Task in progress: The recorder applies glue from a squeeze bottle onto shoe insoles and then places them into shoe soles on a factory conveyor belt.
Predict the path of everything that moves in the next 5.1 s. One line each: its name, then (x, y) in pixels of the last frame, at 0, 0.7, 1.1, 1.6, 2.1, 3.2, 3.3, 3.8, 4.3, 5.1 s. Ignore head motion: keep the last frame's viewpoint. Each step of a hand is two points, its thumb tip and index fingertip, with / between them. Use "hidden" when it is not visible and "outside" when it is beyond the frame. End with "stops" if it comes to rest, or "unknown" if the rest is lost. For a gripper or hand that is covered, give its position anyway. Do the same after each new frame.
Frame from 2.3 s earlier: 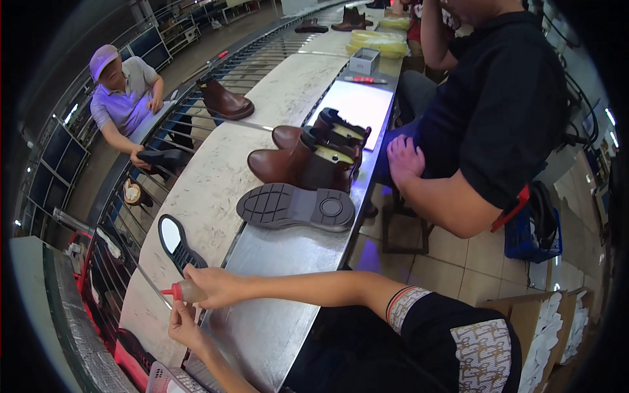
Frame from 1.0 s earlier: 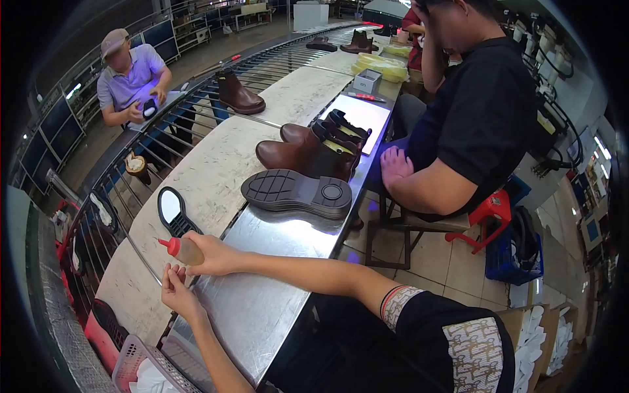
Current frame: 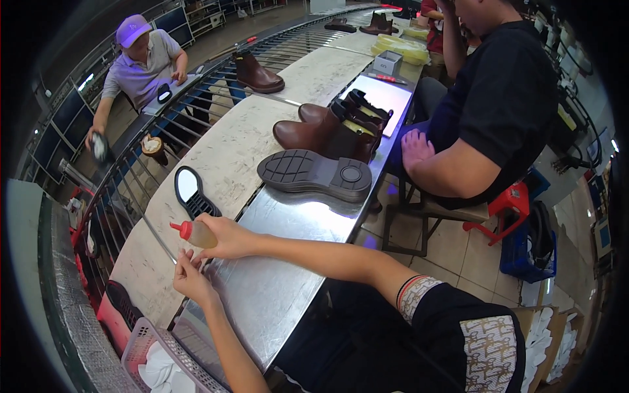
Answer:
glue squeeze bottle with red cap: (198, 234) (196, 234) (197, 235) (198, 232) (197, 230) (197, 229) (207, 216) (232, 196) (274, 207) (268, 214)
left hand: (179, 254)/(185, 248) (180, 253)/(187, 253) (177, 258)/(186, 252) (187, 249)/(188, 245) outside (202, 250)/(199, 246) (214, 240)/(212, 238) (215, 230)/(219, 231) (211, 228)/(221, 238) (173, 266)/(186, 238)
right hand: (202, 258)/(197, 224) (203, 258)/(197, 225) (204, 258)/(198, 225) (201, 256)/(200, 226) (201, 255)/(200, 223) (205, 248)/(204, 223) (211, 236)/(209, 214) (227, 209)/(232, 183) (263, 220)/(277, 179) (191, 262)/(183, 249)

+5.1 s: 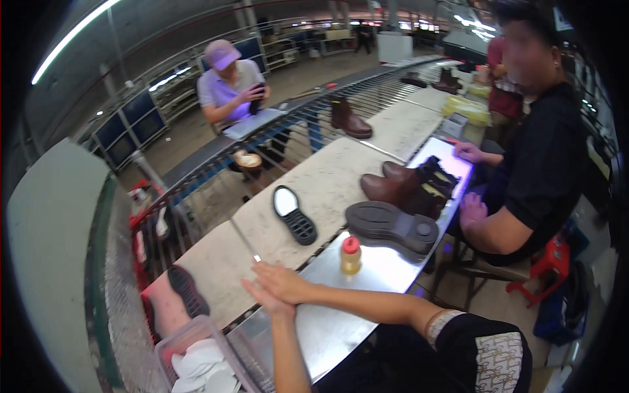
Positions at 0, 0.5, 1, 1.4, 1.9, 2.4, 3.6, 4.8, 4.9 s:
left hand: (241, 282)/(258, 261) (239, 286)/(260, 266) (245, 284)/(256, 267) (232, 289)/(251, 270) (230, 289)/(245, 276) (232, 287)/(238, 269) (227, 289)/(235, 273) stops
right hand: (260, 283)/(253, 270) (259, 286)/(254, 271) (257, 282)/(253, 270) (257, 290)/(251, 275) (256, 292)/(252, 280) (254, 287)/(253, 278) (251, 289)/(251, 284) (249, 297)/(246, 283) (248, 295)/(246, 284)

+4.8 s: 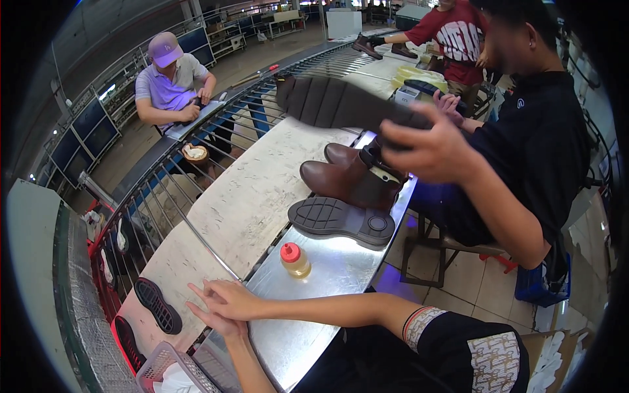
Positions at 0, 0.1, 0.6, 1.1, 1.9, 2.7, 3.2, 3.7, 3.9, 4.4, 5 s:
black rubber shoe sole: (158, 306) (158, 306) (158, 306) (158, 306) (158, 306) (158, 306) (158, 306) (158, 306) (158, 306) (154, 301) (238, 346)
right hand: (210, 306)/(205, 292) (209, 304)/(205, 292) (205, 306)/(200, 292) (208, 311)/(209, 308) (206, 307)/(209, 300) (205, 285)/(207, 279) (198, 282)/(197, 298) (195, 297)/(203, 312) (201, 286)/(204, 301) (200, 300)/(204, 307) (195, 295)/(194, 288)

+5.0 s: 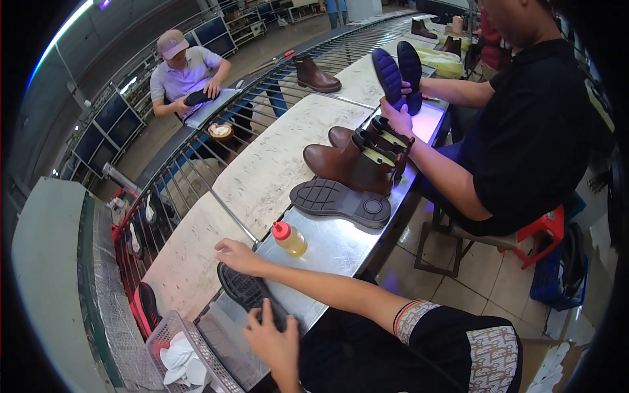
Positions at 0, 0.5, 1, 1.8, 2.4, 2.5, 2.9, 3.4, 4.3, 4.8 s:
black rubber shoe sole: (252, 296) (256, 300) (261, 308) (281, 279) stops
left hand: (286, 321)/(262, 305) (296, 322)/(269, 308) (286, 354)/(288, 344) (226, 387)/(217, 386) (236, 391)/(229, 388) (233, 387)/(224, 385) (230, 392)/outside outside outside/(202, 392) (212, 370)/(201, 364)
right hand: (217, 254)/(217, 248) (226, 270)/(219, 268) (229, 272)/(222, 271) (244, 237)/(240, 240) (240, 248)/(238, 248) (239, 247)/(236, 247) (238, 245)/(238, 244) (234, 243)/(238, 242) (233, 246)/(234, 245) (249, 232)/(248, 232)

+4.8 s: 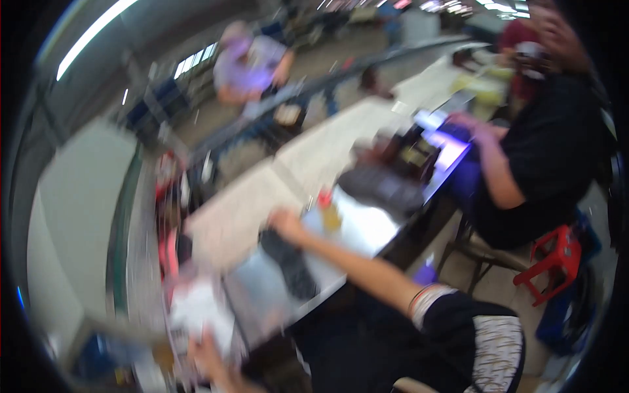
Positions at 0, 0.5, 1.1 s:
glue squeeze bottle with red cap: (329, 210) (329, 210) (291, 206)
white oval insole pad: hidden (277, 256) (251, 242)
left hand: (202, 332)/(195, 326) (277, 261)/(270, 265) (249, 247)/(252, 232)
right hand: (269, 227)/(268, 226) (367, 216)/(333, 235) (302, 189)/(294, 203)

